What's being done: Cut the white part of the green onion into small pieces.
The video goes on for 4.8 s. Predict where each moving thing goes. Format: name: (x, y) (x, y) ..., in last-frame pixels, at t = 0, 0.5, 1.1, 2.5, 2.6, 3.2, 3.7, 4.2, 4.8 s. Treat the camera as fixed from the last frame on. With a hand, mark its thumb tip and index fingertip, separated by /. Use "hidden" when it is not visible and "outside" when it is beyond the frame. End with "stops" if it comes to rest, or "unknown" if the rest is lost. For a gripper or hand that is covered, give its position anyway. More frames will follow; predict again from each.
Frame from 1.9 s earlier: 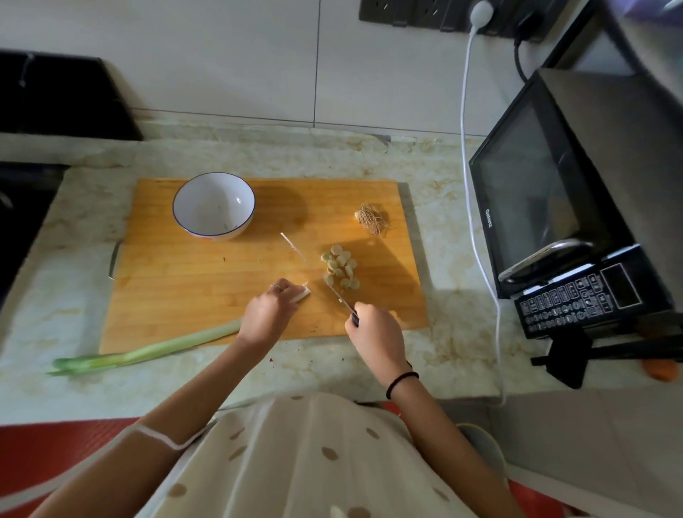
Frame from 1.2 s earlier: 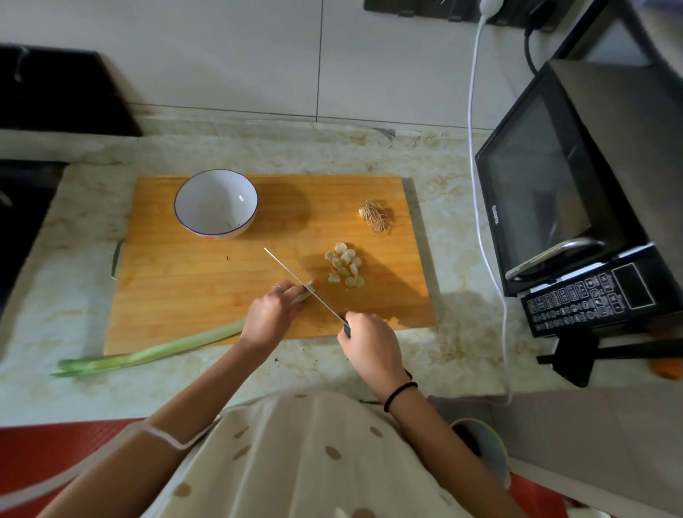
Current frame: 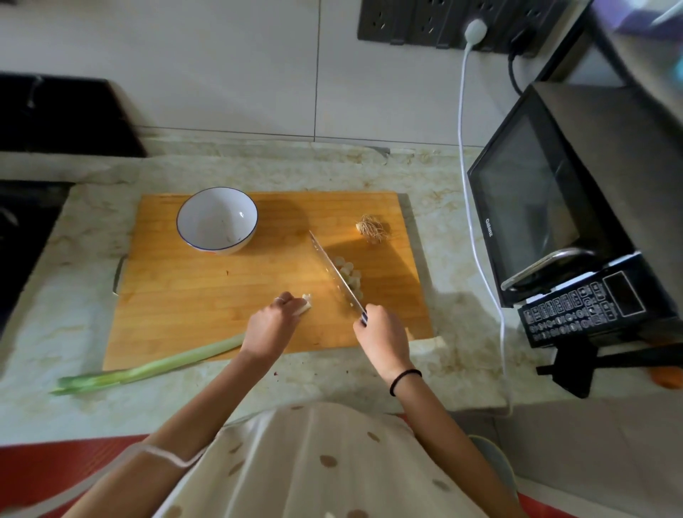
kitchen cleaver with black handle: (337, 276) (311, 306) (307, 308) (312, 305) (311, 307) (307, 307) (299, 296) (338, 283) (298, 306)
right hand: (364, 320)/(369, 330) (351, 343)/(353, 350) (348, 348)/(350, 354) (352, 347)/(353, 353) (350, 349)/(351, 353) (345, 352)/(354, 362) (331, 336)/(335, 347) (359, 329)/(362, 340) (338, 346)/(343, 360)

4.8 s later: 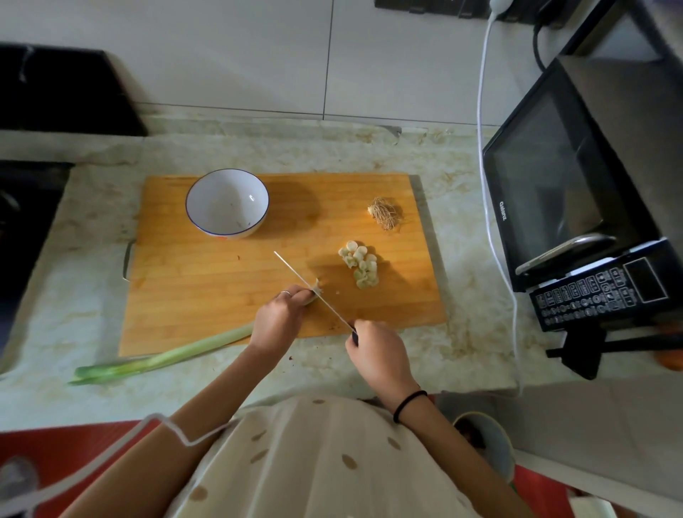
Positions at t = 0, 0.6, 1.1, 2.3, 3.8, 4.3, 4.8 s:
right hand: (355, 332)/(361, 345) (340, 322)/(345, 331) (352, 327)/(358, 337) (354, 327)/(362, 339) (354, 337)/(363, 349) (354, 340)/(353, 348) (341, 327)/(343, 335)

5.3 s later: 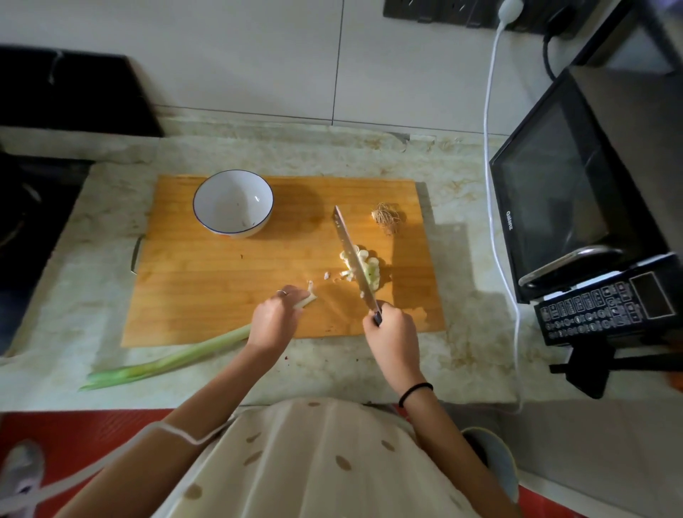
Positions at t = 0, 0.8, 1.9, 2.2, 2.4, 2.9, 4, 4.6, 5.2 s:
kitchen cleaver with black handle: (356, 265) (320, 284) (314, 273) (333, 262) (345, 261) (318, 288) (314, 287) (314, 273) (311, 286)
long green onion stalk: (205, 348) (213, 344) (218, 340) (216, 341) (216, 342) stops
left hand: (294, 313)/(305, 298) (304, 301)/(316, 289) (303, 302)/(312, 289) (306, 304)/(313, 291) (310, 305)/(314, 288) (301, 302)/(312, 292) (303, 302)/(313, 293) (307, 304)/(312, 293) (297, 309)/(309, 295)
right hand: (372, 315)/(375, 332) (354, 326)/(362, 336) (342, 314)/(345, 321) (356, 308)/(358, 316) (366, 311)/(371, 325) (354, 329)/(361, 339) (347, 330)/(354, 338) (343, 314)/(348, 324) (345, 331)/(351, 341)

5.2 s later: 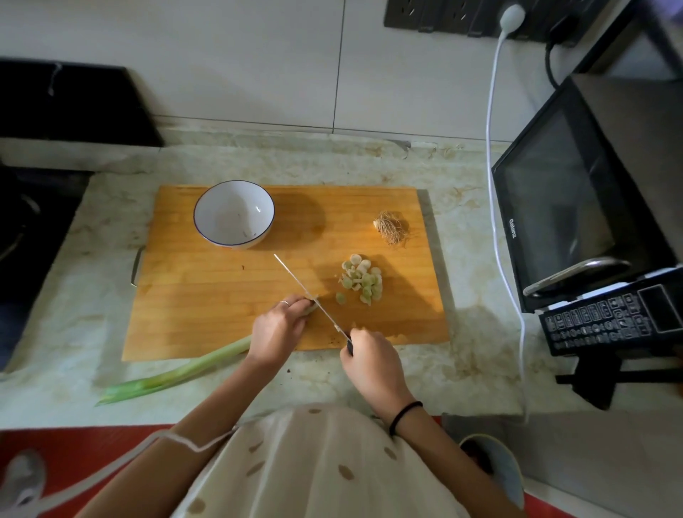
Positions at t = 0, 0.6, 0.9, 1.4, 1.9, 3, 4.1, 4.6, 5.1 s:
kitchen cleaver with black handle: (314, 299) (309, 305) (305, 302) (315, 291) (350, 279) (310, 309) (317, 289) (322, 292) (320, 306)
long green onion stalk: (213, 359) (215, 358) (216, 357) (215, 358) (215, 359) (212, 362) (213, 361) (221, 356) (200, 364)
left hand: (299, 321)/(311, 306) (301, 324)/(314, 313) (304, 320)/(312, 317) (298, 323)/(308, 309) (300, 324)/(310, 309) (297, 323)/(310, 312) (297, 326)/(306, 311) (307, 313)/(316, 301) (287, 320)/(295, 309)
right hand: (348, 344)/(355, 355) (347, 343)/(346, 351) (345, 342)/(340, 345) (339, 337)/(345, 346) (367, 327)/(372, 339) (347, 348)/(348, 357) (342, 331)/(343, 341) (354, 334)/(356, 334) (348, 344)/(357, 360)

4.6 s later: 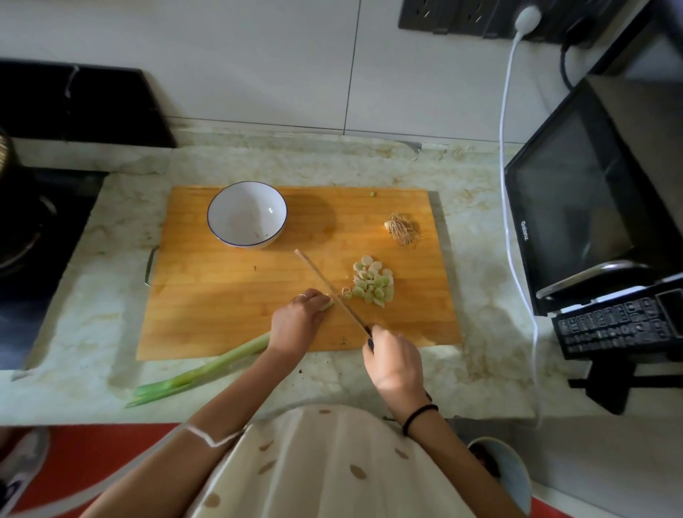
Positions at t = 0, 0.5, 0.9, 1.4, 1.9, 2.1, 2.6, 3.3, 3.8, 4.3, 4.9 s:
kitchen cleaver with black handle: (335, 294) (333, 307) (366, 291) (338, 303) (339, 298) (337, 298) (332, 298) (339, 287) (353, 273) (372, 273) (392, 268)
long green onion stalk: (235, 356) (214, 364) (230, 357) (240, 353) stops
left hand: (319, 314)/(328, 303) (299, 320)/(307, 310) (316, 318)/(324, 304) (323, 312)/(331, 303) (321, 315)/(330, 305) (321, 315)/(328, 304) (319, 316)/(326, 305) (322, 314)/(329, 304) (321, 316)/(330, 305) (340, 316)/(343, 286) (340, 306)/(336, 305)
right hand: (367, 336)/(368, 336) (361, 346)/(370, 361) (382, 337)/(390, 352) (372, 344)/(378, 353) (367, 343)/(370, 353) (365, 342)/(369, 351) (364, 341)/(363, 344) (363, 330)/(368, 340) (376, 316)/(380, 327) (382, 326)/(392, 339) (400, 324)/(410, 341)

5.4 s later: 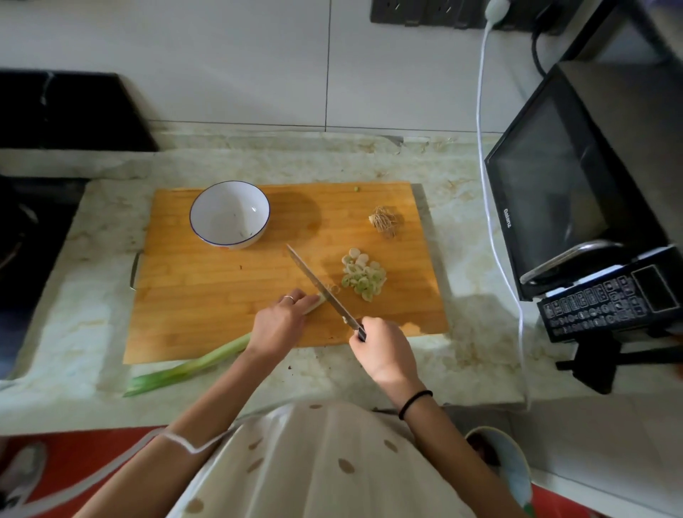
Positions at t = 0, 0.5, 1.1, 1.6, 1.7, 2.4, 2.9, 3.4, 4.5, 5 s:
kitchen cleaver with black handle: (326, 292) (312, 295) (311, 291) (329, 269) (344, 263) (319, 295) (313, 296) (312, 285) (314, 303) (317, 298)
left hand: (298, 314)/(315, 295) (296, 320)/(318, 301) (299, 315)/(319, 298) (302, 327)/(317, 302) (303, 331)/(318, 304) (299, 320)/(315, 300) stops
right hand: (358, 332)/(368, 344) (348, 330)/(347, 335) (354, 329)/(345, 331) (351, 313)/(354, 321) (363, 309)/(366, 319) (354, 332)/(361, 342) (351, 332)/(355, 342) (345, 325)/(348, 334) (353, 339)/(358, 346) (356, 338)/(360, 348)

